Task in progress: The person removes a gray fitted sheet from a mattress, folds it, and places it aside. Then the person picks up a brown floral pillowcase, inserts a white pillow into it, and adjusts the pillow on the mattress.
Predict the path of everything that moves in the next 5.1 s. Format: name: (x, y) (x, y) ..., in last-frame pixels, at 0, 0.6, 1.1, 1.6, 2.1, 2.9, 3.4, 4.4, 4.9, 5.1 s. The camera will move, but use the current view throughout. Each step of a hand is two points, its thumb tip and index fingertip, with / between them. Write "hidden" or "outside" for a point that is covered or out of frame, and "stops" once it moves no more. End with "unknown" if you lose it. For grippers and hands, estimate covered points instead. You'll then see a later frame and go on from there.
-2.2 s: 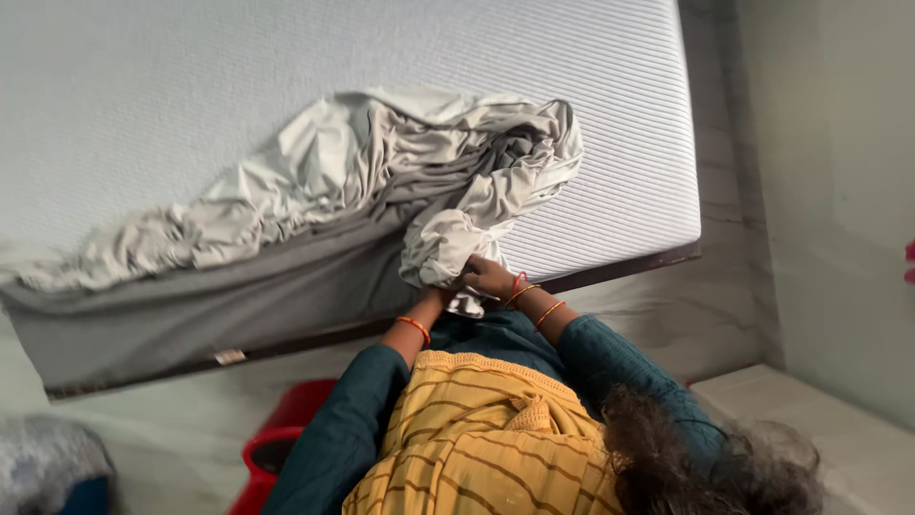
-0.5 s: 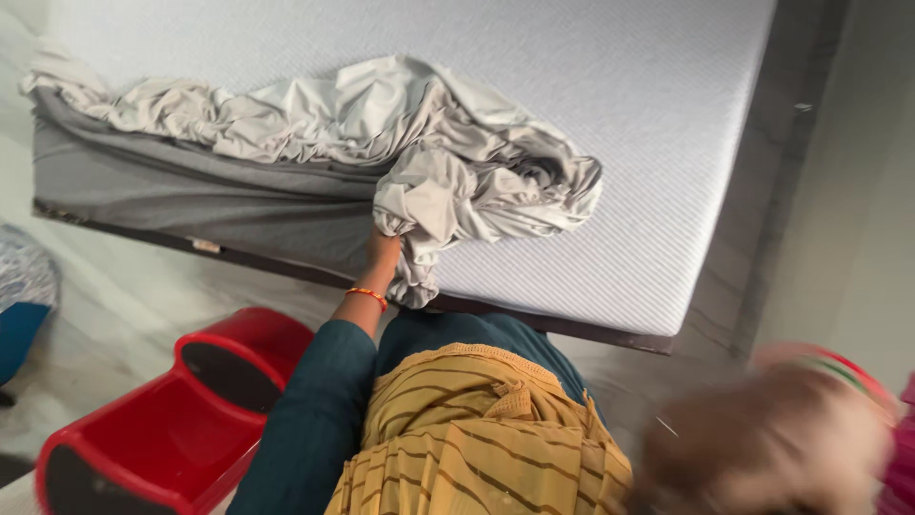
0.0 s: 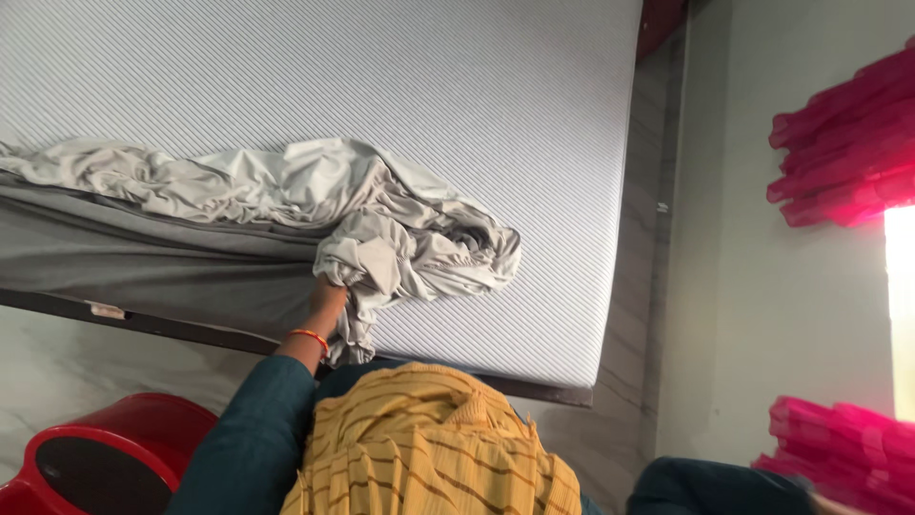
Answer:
gray fitted sheet: (326, 222) (299, 224) (290, 217) (276, 216) (312, 220) (309, 234) (310, 239) (261, 221) (189, 206) (178, 196)
left hand: (348, 278)/(334, 272) (358, 316)/(336, 302) (361, 312)/(340, 301) (373, 313)/(363, 297) (338, 373)/(307, 358) (347, 346)/(320, 346) (304, 329)/(301, 337) (217, 348)/(196, 323) (169, 313)/(174, 303) (153, 302)/(161, 294)

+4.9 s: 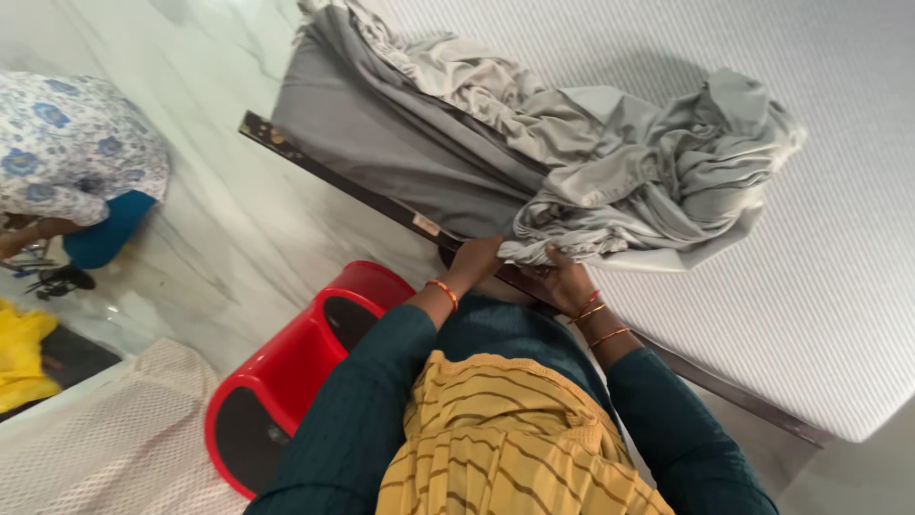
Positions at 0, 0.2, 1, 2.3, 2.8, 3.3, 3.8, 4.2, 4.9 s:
gray fitted sheet: (558, 157) (557, 147) (559, 159) (523, 146) (517, 146) (514, 142) (503, 138) (503, 138) (518, 140)
left hand: (499, 259)/(500, 247) (494, 246)/(496, 238) (496, 254)/(492, 237) (413, 209)/(418, 214) (384, 217)/(392, 217) (379, 211)/(382, 210) (321, 167)/(333, 178) (319, 174)/(353, 198) (301, 170)/(320, 173)
right hand: (546, 247)/(531, 245) (528, 243)/(513, 244) (446, 279)/(445, 266) (437, 216)/(424, 219) (397, 233)/(400, 244) (363, 235)/(361, 232) (348, 194)/(367, 213) (345, 186)/(345, 201) (342, 177)/(334, 193)

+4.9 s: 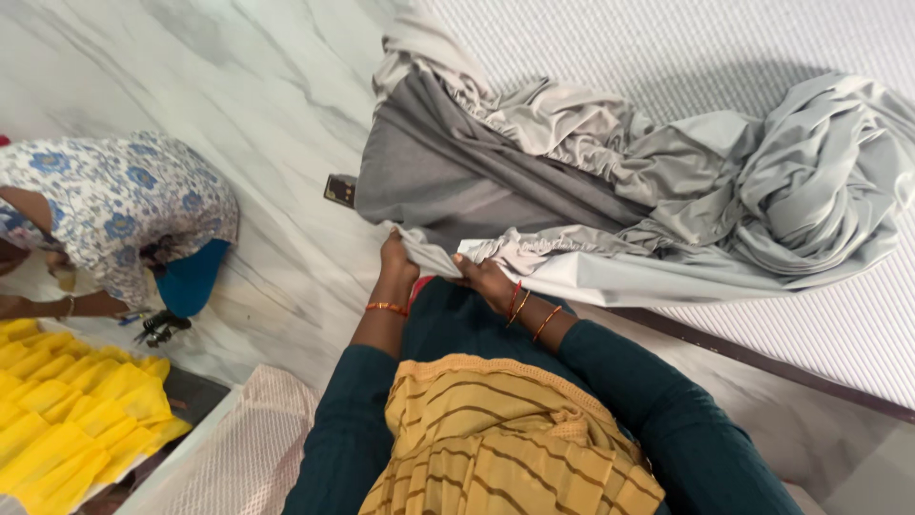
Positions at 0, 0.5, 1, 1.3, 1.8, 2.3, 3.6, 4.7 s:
gray fitted sheet: (629, 183) (638, 188) (620, 184) (611, 180) (612, 182) (618, 185) (485, 172) (594, 219)
left hand: (393, 226)/(409, 224) (386, 230)/(395, 225) (390, 200)/(408, 209) (366, 193)/(374, 197) (345, 174)/(343, 169) (344, 173)/(341, 166) (328, 152)/(341, 145) outside
right hand: (458, 255)/(447, 265) (478, 249)/(461, 257) (468, 237)/(448, 245) (438, 239)/(430, 243) (435, 237)/(427, 242) (428, 240)/(426, 237) (316, 130)/(309, 116) (317, 77)/(330, 71)

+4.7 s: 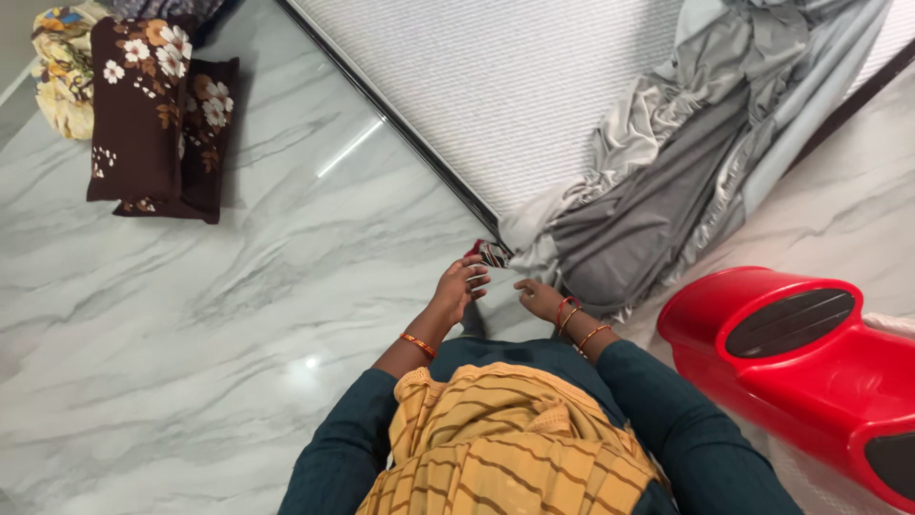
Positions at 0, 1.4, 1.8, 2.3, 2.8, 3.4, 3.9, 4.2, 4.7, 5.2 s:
gray fitted sheet: (686, 150) (686, 150) (686, 150) (686, 129) (665, 154) (601, 186) (598, 170) (592, 179) (552, 209) (547, 201)
left hand: (474, 269)/(479, 260) (562, 117)/(566, 117) (627, 60)/(626, 43) outside (704, 21)/outside (575, 174)/(591, 162) (629, 99)/(617, 51) (608, 133)/(605, 110) (523, 200)/(527, 184) (529, 142)/(494, 103)
right hand: (519, 294)/(514, 284) (586, 143)/(624, 105) (658, 63)/(726, 9) (746, 12)/outside (716, 76)/(733, 57) (587, 208)/(595, 199) (715, 131)/(783, 125) (653, 172)/(684, 160) (563, 234)/(583, 222) (660, 215)/(721, 193)

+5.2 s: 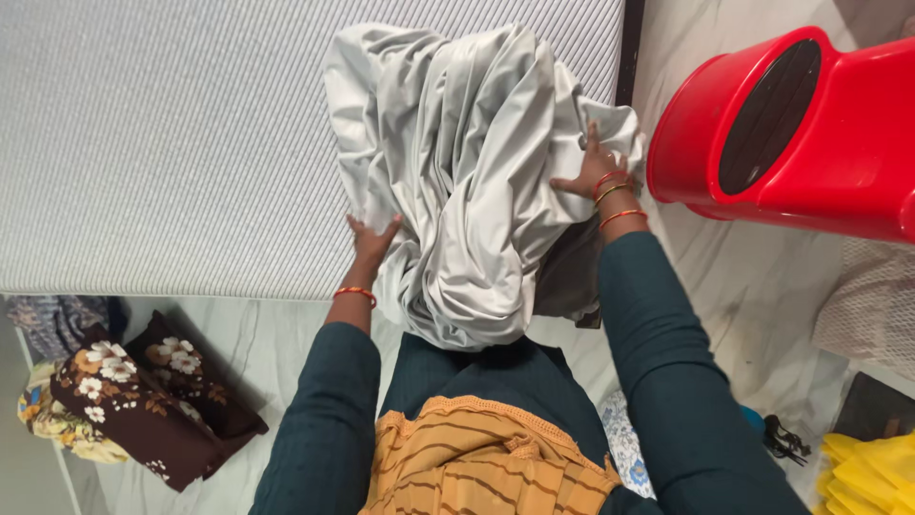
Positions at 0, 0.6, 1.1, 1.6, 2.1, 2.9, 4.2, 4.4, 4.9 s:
gray fitted sheet: (475, 183) (471, 202) (468, 200) (463, 215) (396, 269) (250, 347) (27, 412) outside outside
left hand: (403, 222)/(347, 213) (439, 276)/(405, 261) (447, 285)/(420, 272) (414, 321)/(388, 296) (325, 382)/(300, 351) (164, 451)/(138, 434) outside outside outside
right hand: (563, 183)/(599, 117) (529, 255)/(534, 252) (519, 268)/(534, 248) (484, 294)/(478, 278) (382, 338)/(384, 334) (241, 369)/(250, 372) outside/(6, 415) outside outside

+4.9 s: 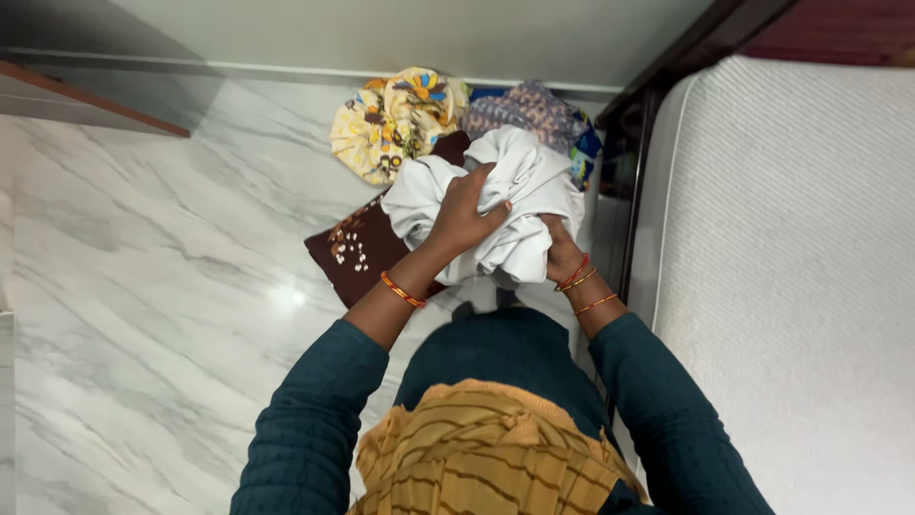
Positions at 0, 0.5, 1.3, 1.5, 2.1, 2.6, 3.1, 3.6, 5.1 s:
gray fitted sheet: (493, 203) (493, 94) (491, 119) stops
brown floral pillow: (375, 240) (375, 240) (375, 240) (375, 240) (420, 228) (403, 222) (394, 187) (462, 151) outside
left hand: (507, 206)/(493, 164) (514, 76)/(499, 32) (464, 179)/(461, 163) (433, 228)/(427, 219) (368, 295)/(346, 308) (387, 277)/(366, 296) (370, 244)/(402, 249) (376, 201)/(409, 198) (815, 208)/(809, 218)
right hand: (545, 213)/(512, 213) (552, 94)/(513, 93) (491, 144)/(493, 140) (491, 191)/(491, 187) (488, 200)/(498, 185) (465, 203)/(472, 201) (425, 224)/(436, 199) (481, 196)/(452, 159) outside

